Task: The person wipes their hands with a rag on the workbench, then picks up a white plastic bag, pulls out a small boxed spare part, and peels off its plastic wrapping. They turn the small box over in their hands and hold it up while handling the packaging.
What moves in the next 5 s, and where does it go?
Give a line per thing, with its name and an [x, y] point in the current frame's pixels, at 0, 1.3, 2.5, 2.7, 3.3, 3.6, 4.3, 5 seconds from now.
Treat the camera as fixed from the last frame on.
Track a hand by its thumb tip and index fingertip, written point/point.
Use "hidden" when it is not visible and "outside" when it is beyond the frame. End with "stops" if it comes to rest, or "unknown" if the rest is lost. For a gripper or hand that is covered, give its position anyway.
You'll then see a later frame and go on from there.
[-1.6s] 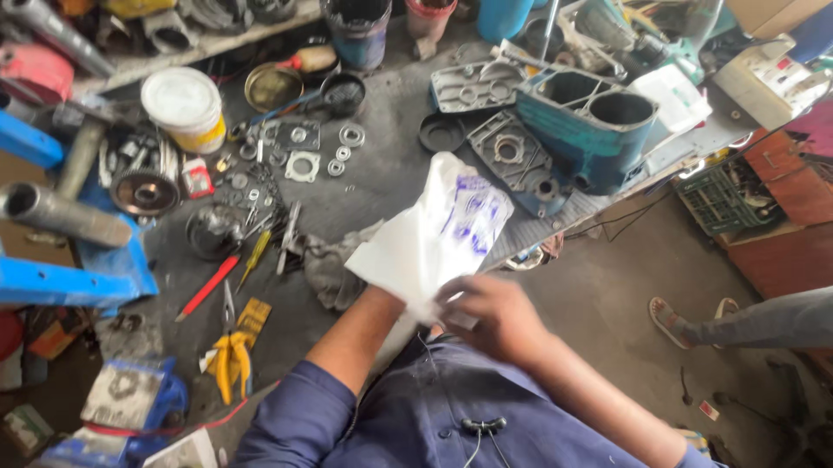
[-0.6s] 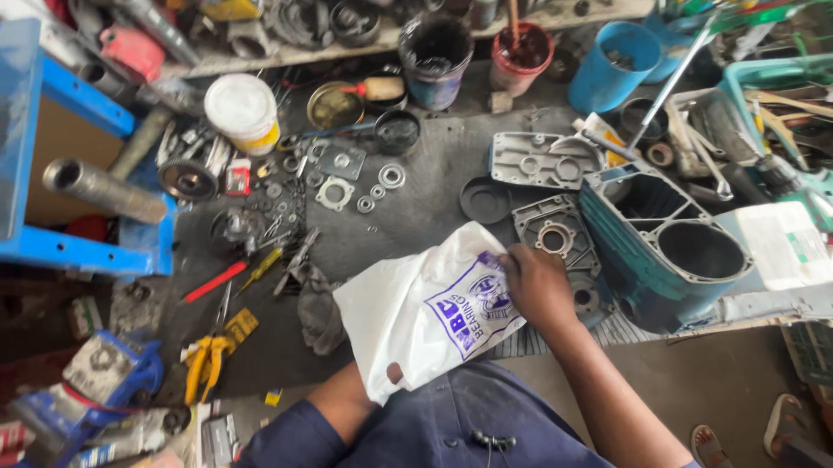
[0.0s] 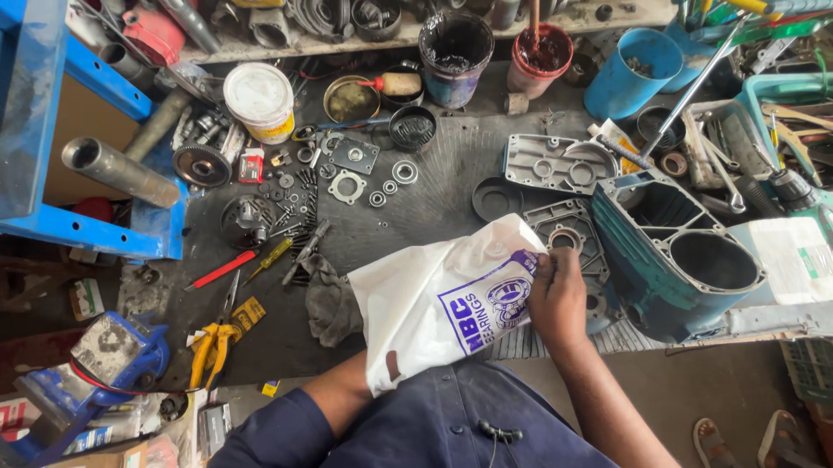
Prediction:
white plastic bag with purple print: [445, 299] [443, 307] [444, 300] [437, 298] [438, 279] stops
small yellow and blue box: hidden hidden hidden [344, 333] [352, 341] [365, 317] [394, 332] [398, 324]
left hand: [469, 322]/[476, 300] [458, 331]/[467, 303] [435, 326]/[440, 287] [346, 306]/[373, 281] [357, 303]/[386, 305] [358, 293]/[379, 290] [372, 343]/[362, 327] [386, 333]/[389, 307]
right hand: [541, 258]/[545, 258] [523, 273]/[531, 270] [519, 271]/[535, 257] [472, 311]/[480, 291] [402, 314]/[405, 297] [415, 323]/[422, 312] [405, 345]/[399, 326] [393, 352]/[417, 301]

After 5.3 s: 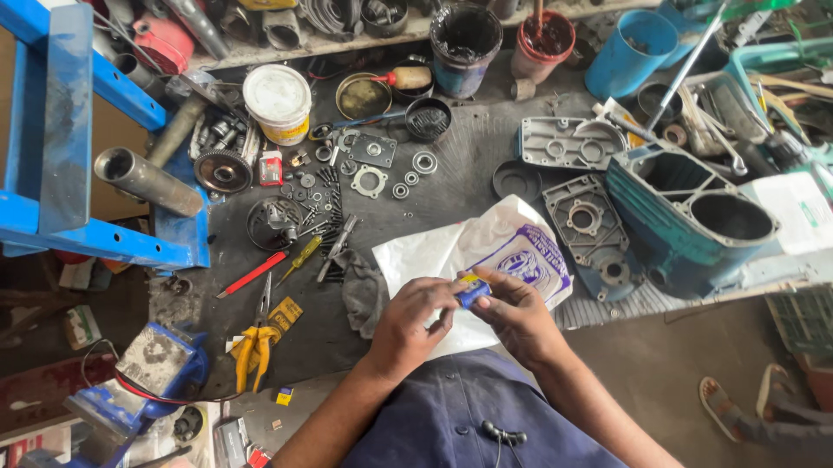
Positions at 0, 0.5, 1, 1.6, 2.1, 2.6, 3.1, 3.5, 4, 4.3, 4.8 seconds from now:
small yellow and blue box: [471, 290] [509, 273] [498, 273] [504, 277] [500, 279] [505, 273] [505, 284] stops
small steel ball bearing: hidden hidden hidden hidden [470, 278] [474, 255] [484, 272] [487, 280] stops
clear plastic wrapper: hidden hidden hidden hidden [470, 276] [475, 252] [485, 270] [487, 276] stops
left hand: [455, 311]/[454, 301] [507, 294]/[511, 265] [493, 284]/[482, 244] [478, 282]/[480, 260] [460, 258]/[475, 260] [469, 254]/[463, 222] [480, 263]/[476, 260] [478, 277]/[480, 257] [484, 276]/[477, 265] [479, 258]/[476, 263] [489, 273]/[484, 266]
right hand: [483, 300]/[476, 270] [506, 291]/[506, 253] [501, 292]/[493, 257] [506, 304]/[509, 257] [516, 302]/[521, 265] [493, 279]/[493, 249] [493, 287]/[488, 268] [495, 277]/[494, 267] [499, 271]/[493, 269] [500, 264]/[496, 263] [500, 272]/[500, 266]

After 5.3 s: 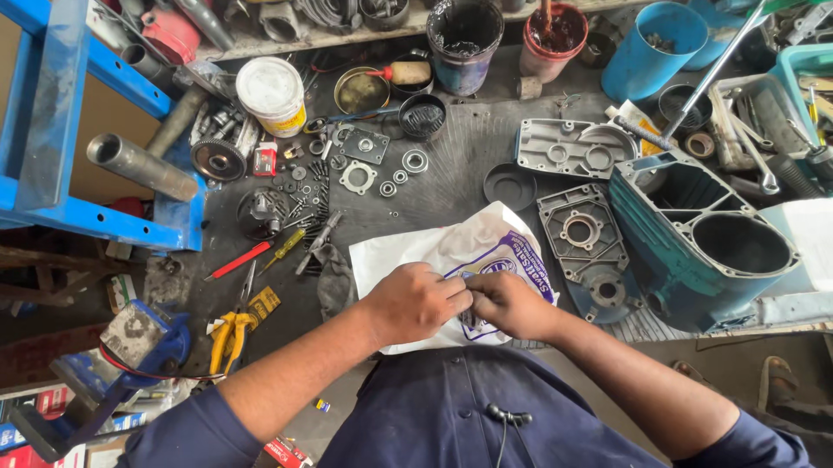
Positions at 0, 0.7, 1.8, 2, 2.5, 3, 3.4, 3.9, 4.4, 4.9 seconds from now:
small steel ball bearing: [467, 309] [489, 249] [481, 268] [477, 276] [458, 294] [454, 296] [439, 297] [387, 291] [384, 300] [406, 306]
clear plastic wrapper: [467, 304] [489, 247] [480, 266] [477, 272] [458, 288] [455, 290] [440, 292] [391, 285] [386, 297] [410, 299]
red utility knife: [239, 260] [239, 260] [239, 260] [239, 260] [239, 260] [257, 246] [239, 248] [343, 304] [385, 323] [314, 275]
left hand: [451, 307]/[458, 302] [481, 255]/[482, 248] [471, 269]/[467, 266] [465, 270]/[458, 263] [448, 282]/[450, 268] [267, 253]/[261, 238] [233, 265]/[229, 257] [346, 314]/[347, 295] [379, 311]/[385, 309] [364, 305]/[348, 274]
right hand: [474, 300]/[471, 300] [509, 252]/[498, 245] [480, 287]/[478, 270] [477, 293]/[479, 274] [469, 285]/[471, 274] [462, 285]/[466, 277] [445, 281]/[446, 278] [393, 279]/[397, 271] [408, 303]/[393, 299] [422, 291]/[426, 286]

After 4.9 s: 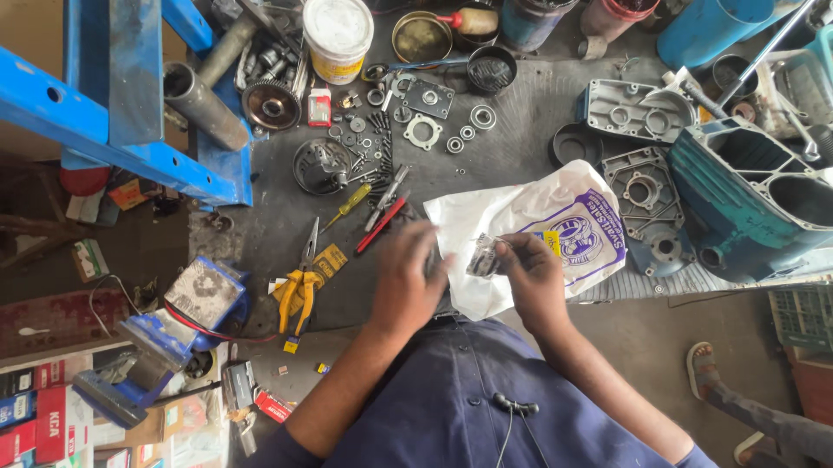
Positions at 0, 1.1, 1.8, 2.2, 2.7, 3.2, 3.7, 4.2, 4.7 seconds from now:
white plastic bag with purple print: [526, 234] [526, 234] [526, 234] [526, 234] [526, 234] [526, 234] [543, 237] [539, 241] [575, 243]
small yellow and blue box: [548, 243] [548, 243] [548, 243] [550, 241] [569, 242] [439, 256] [335, 332] hidden hidden
silver ring bearing: [515, 258] [515, 258] [515, 258] [515, 258] [508, 256] [434, 241] [317, 323] [312, 369] hidden
small steel ball bearing: [484, 261] [502, 202] [476, 151] stops
clear plastic wrapper: [484, 255] [470, 282] hidden hidden hidden hidden hidden hidden hidden
left hand: [452, 259]/[434, 229] [460, 281]/[460, 272] [281, 415]/[277, 411] [436, 310]/[433, 304] [508, 274]/[509, 260] [439, 257]/[442, 247] [339, 343]/[338, 314] [326, 374]/[316, 365] [554, 267]/[550, 246]
right hand: [499, 247]/[498, 243] [498, 212]/[498, 211] [545, 228]/[549, 208] [544, 260]/[543, 222] [550, 260]/[572, 225] [458, 279]/[481, 238] [468, 307]/[479, 295] [498, 290]/[522, 298] [623, 274]/[630, 297]

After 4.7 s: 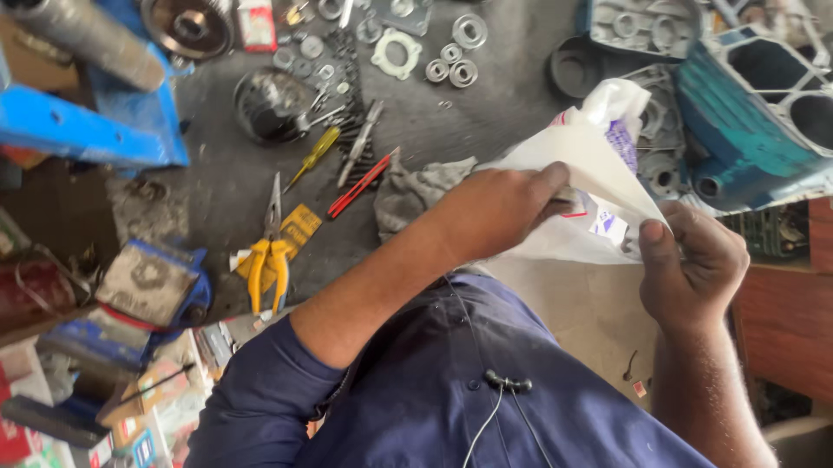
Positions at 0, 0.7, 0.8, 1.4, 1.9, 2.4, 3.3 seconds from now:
white plastic bag with purple print: [583, 182] [578, 184] [575, 185] [577, 183] [560, 184] [564, 157] [564, 157]
left hand: [564, 213]/[557, 188] [566, 184]/[573, 155] [558, 185]/[567, 159] [578, 183]/[595, 143] [559, 254]/[565, 227] [601, 250]/[652, 178] [608, 242]/[649, 147]
right hand: [644, 218]/[645, 241] [636, 247]/[650, 268] [637, 249]/[652, 269] [615, 264]/[643, 273] [625, 239]/[629, 215] [619, 215]/[569, 205] [630, 206]/[548, 207]

